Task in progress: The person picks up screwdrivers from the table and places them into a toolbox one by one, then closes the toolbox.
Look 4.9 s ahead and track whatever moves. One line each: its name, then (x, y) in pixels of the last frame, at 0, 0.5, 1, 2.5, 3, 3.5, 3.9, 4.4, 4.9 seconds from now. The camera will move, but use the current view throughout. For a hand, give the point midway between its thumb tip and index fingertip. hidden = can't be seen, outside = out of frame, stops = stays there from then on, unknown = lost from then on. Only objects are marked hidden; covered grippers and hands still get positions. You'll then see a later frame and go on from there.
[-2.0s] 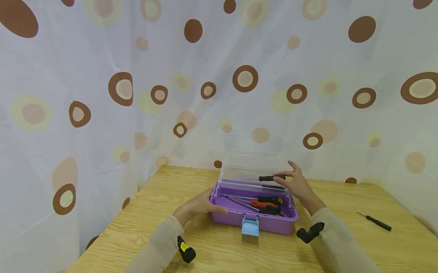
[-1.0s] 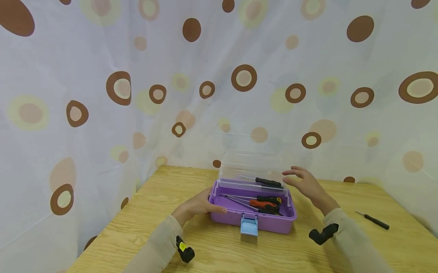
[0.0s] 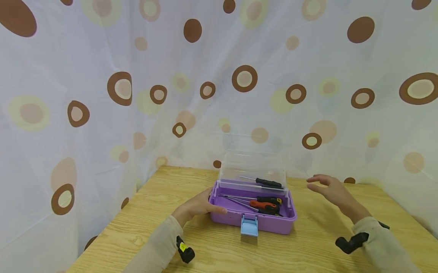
small thin black screwdriver: hidden hidden hidden hidden hidden hidden (369, 207) (357, 200) (338, 189)
right hand: (308, 182) (318, 184) (339, 190) unknown

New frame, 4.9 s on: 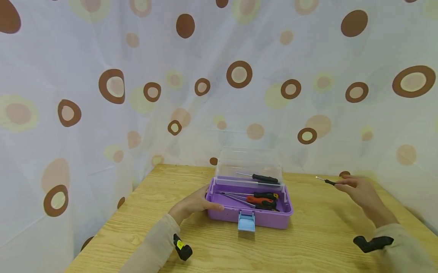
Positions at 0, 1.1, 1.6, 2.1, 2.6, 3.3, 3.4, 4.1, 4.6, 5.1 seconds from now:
small thin black screwdriver: (333, 184) (278, 172) (270, 171) (267, 175) (264, 170) stops
left hand: (227, 190) (227, 191) (227, 190) (227, 190) (227, 190) (216, 167) (216, 164) (225, 161) stops
right hand: (336, 181) (283, 172) (276, 170) (275, 170) (277, 170) (292, 159) (291, 159) (285, 160) stops

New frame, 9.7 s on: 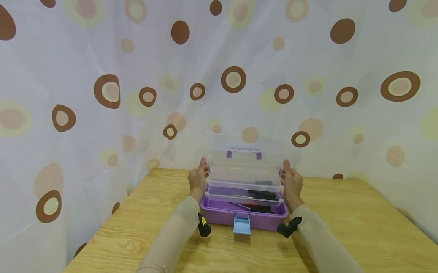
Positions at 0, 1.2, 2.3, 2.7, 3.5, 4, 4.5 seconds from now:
purple toolbox with clear lid: (244, 190) (244, 192) (245, 198) stops
left hand: (213, 161) (213, 163) (213, 176) (213, 180) (212, 187) (212, 190) (212, 191)
right hand: (285, 165) (289, 170) (288, 181) (286, 182) (283, 189) (282, 192) (282, 194)

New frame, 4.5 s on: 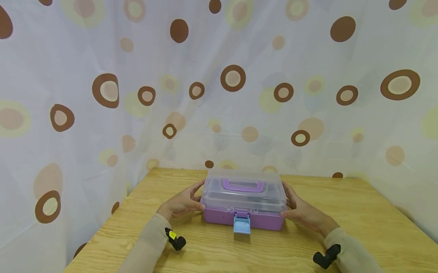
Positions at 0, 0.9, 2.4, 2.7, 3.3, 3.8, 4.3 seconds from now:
left hand: (212, 190) (212, 190) (245, 203) (244, 206) (244, 207) (245, 205) (246, 201)
right hand: (282, 193) (283, 194) (260, 224) (256, 226) (253, 226) stops

